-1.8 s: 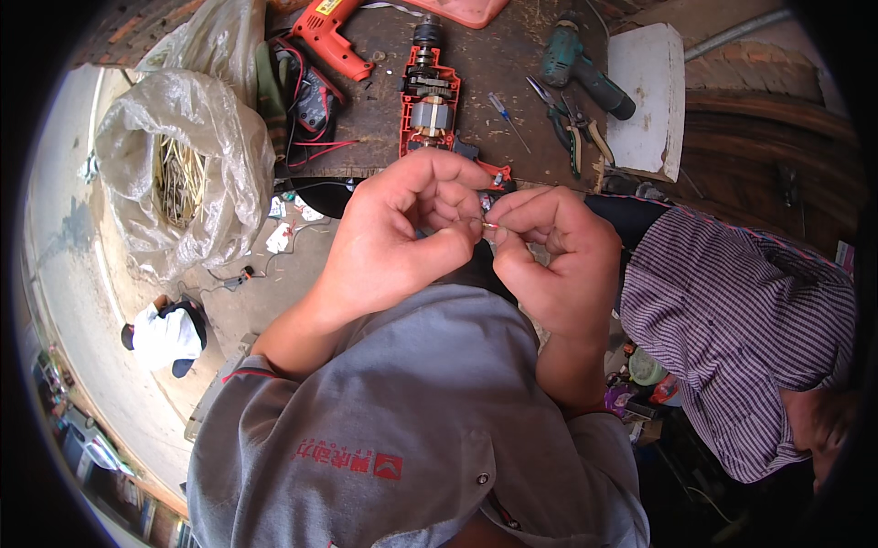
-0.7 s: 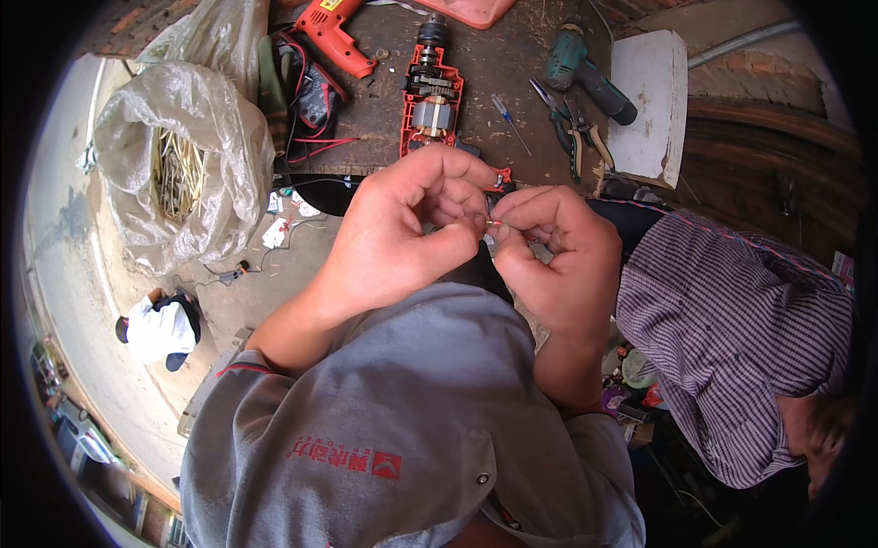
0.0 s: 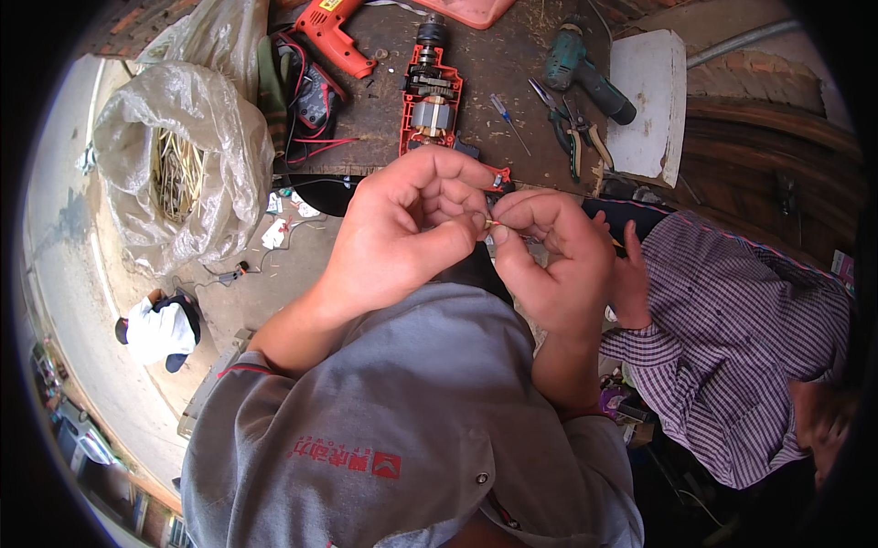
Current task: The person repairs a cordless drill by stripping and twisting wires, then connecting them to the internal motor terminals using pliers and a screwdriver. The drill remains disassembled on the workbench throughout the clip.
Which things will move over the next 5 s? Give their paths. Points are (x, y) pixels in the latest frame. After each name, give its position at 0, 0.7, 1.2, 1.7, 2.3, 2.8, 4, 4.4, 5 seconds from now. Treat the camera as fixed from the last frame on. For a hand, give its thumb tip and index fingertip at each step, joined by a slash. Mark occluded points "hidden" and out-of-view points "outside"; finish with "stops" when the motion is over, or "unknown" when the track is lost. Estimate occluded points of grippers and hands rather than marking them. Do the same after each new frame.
small screwdriver with clear blue handle: (508, 118) (508, 118) (508, 118) (508, 118) (508, 118) (508, 118) (508, 118) (508, 118) (582, 111)
short red wire with metal terminal: (494, 223) (497, 229) (501, 229) (499, 235) (493, 231) (500, 230) hidden (485, 197) (489, 216)
left hand: (472, 227)/(483, 176) (478, 229)/(480, 202) (478, 228)/(483, 202) (476, 232)/(483, 217) (474, 235)/(480, 229) (481, 230)/(484, 236) (472, 193)/(483, 205) (450, 180)/(462, 198) (455, 190)/(465, 211)
right hand: (497, 232)/(509, 220) (503, 234)/(517, 226) (503, 241)/(517, 225) (505, 243)/(519, 233) (504, 238)/(514, 224) (511, 239)/(518, 228) (495, 207)/(509, 201) (539, 140)/(548, 135) (558, 134)/(548, 128)

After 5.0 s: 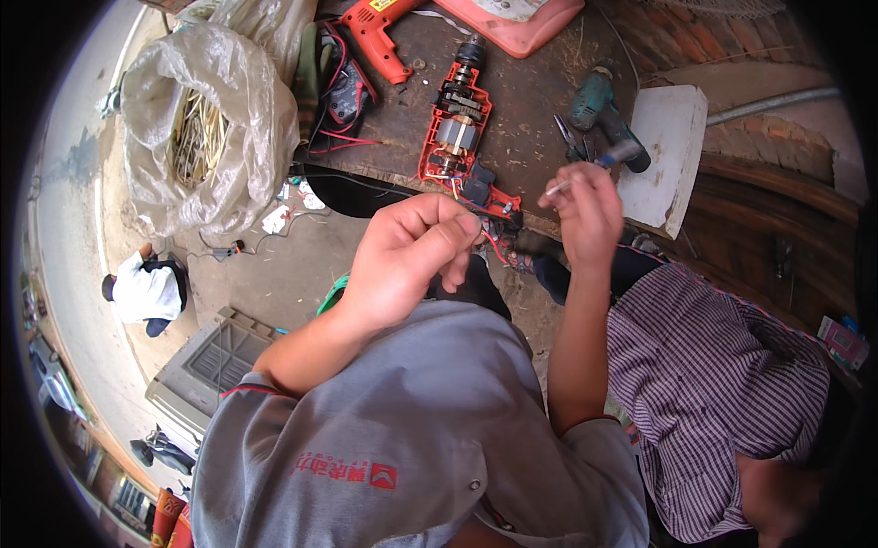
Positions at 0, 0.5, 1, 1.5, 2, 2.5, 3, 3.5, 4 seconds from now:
small screwdriver with clear blue handle: (601, 163) (608, 313) (595, 328) (592, 337) (580, 346) (574, 342) (571, 349) (609, 318) (586, 335)
short red wire with metal terminal: (495, 249) (505, 268) (502, 275) (499, 281) (502, 284) (499, 284) (503, 279) (499, 265) (504, 265)
left hand: (469, 219)/(473, 240) (477, 235)/(480, 254) (478, 238)/(483, 256) (485, 236)/(486, 260) (492, 235)/(485, 267) (497, 236)/(492, 262) (495, 235)/(498, 258) (481, 228)/(488, 249) (483, 229)/(492, 249)
right hand: (574, 179)/(566, 172) (542, 280)/(566, 272) (533, 293)/(555, 287) (528, 293)/(555, 288) (499, 291)/(539, 294) (504, 284)/(538, 287) (502, 286)/(546, 287) (548, 278)/(568, 278) (520, 281)/(546, 284)

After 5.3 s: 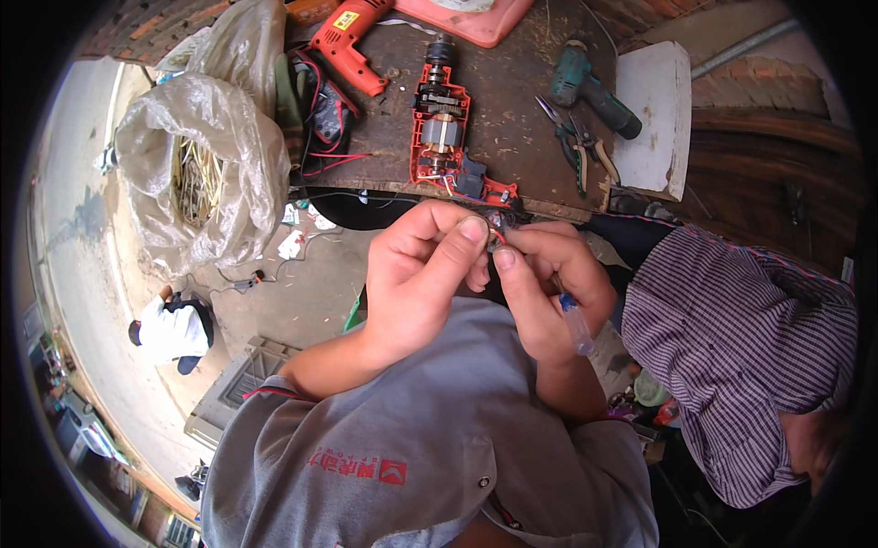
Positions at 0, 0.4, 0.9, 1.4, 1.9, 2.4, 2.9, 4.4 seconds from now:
small screwdriver with clear blue handle: (565, 300) (541, 304) (556, 278) (546, 270) (540, 284) (560, 269) (546, 297) (572, 299)
short red wire with metal terminal: (499, 237) (503, 246) (531, 245) (527, 244) (523, 247) (527, 243) (527, 253) (528, 258)
left hand: (469, 224)/(480, 232) (480, 234)/(486, 244) (482, 238)/(493, 238) (476, 236)/(487, 240) (474, 237)/(482, 238) (479, 241)/(483, 239) (480, 245)/(484, 245) (482, 257)/(493, 246)
right hand: (491, 263)/(513, 237) (503, 252)/(516, 244) (511, 244)/(521, 233) (510, 243)/(516, 231) (511, 243)/(514, 232) (510, 250)/(516, 236) (512, 253)/(519, 244) (514, 267)/(523, 256)

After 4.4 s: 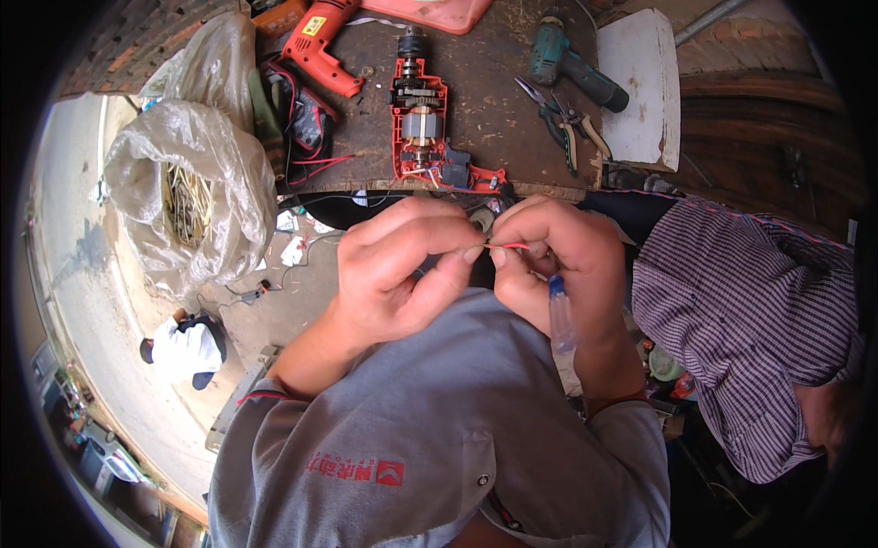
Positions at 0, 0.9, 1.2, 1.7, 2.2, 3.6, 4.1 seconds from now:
small screwdriver with clear blue handle: (557, 288) (543, 288) (554, 283) (551, 291) (522, 134) (494, 122) (494, 122)
green-handled needle-nose pliers: (547, 111) (547, 111) (547, 111) (547, 111) hidden (575, 248) (522, 260)
short red wire with metal terminal: (512, 247) (508, 239) (505, 232) (511, 240) (468, 196) (493, 165) (487, 175)
left hand: (464, 250)/(472, 239) (462, 245)/(469, 240) (467, 240)/(471, 243) (462, 240)/(473, 240) (432, 211)/(439, 216) (456, 188)/(468, 189) (455, 199)/(462, 194)
right hand: (499, 258)/(505, 245) (488, 246)/(496, 236) (497, 248)/(501, 234) (492, 240)/(494, 232) (522, 145)/(526, 139) (561, 297)/(534, 278) (516, 298)/(513, 277)

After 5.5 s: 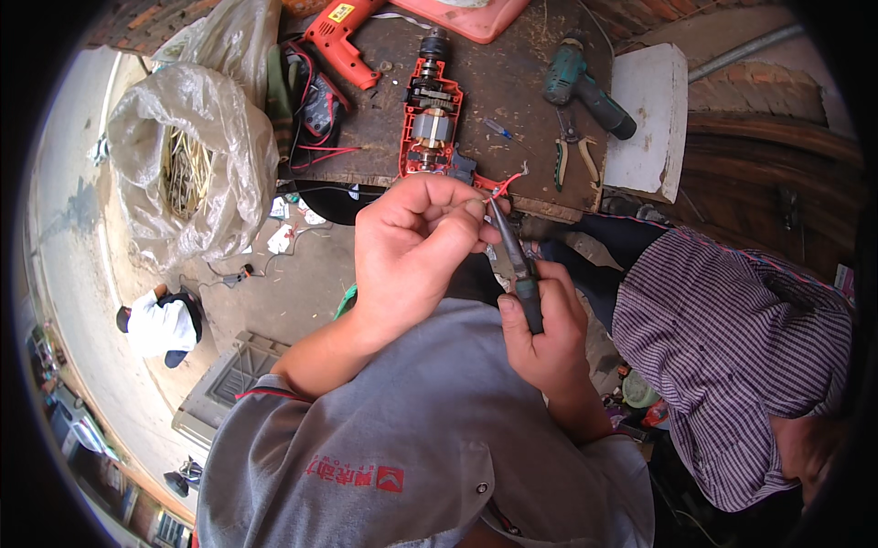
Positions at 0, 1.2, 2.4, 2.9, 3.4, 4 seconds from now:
green-handled needle-nose pliers: (524, 279) (521, 264) (562, 258) (563, 264) (562, 260) (542, 268)
short red wire with metal terminal: (506, 184) (500, 169) (523, 219) (523, 228) (522, 217) (499, 220)
left hand: (472, 204)/(480, 198) (464, 189)/(477, 188) (479, 223)/(485, 226) (480, 238)/(489, 234) (489, 233)/(492, 231) (479, 233)/(477, 218)
right hand: (500, 302)/(520, 285) (497, 291)/(520, 270) (551, 272)/(571, 261) (555, 277)/(577, 270) (554, 279)/(573, 265) (534, 294)/(556, 275)

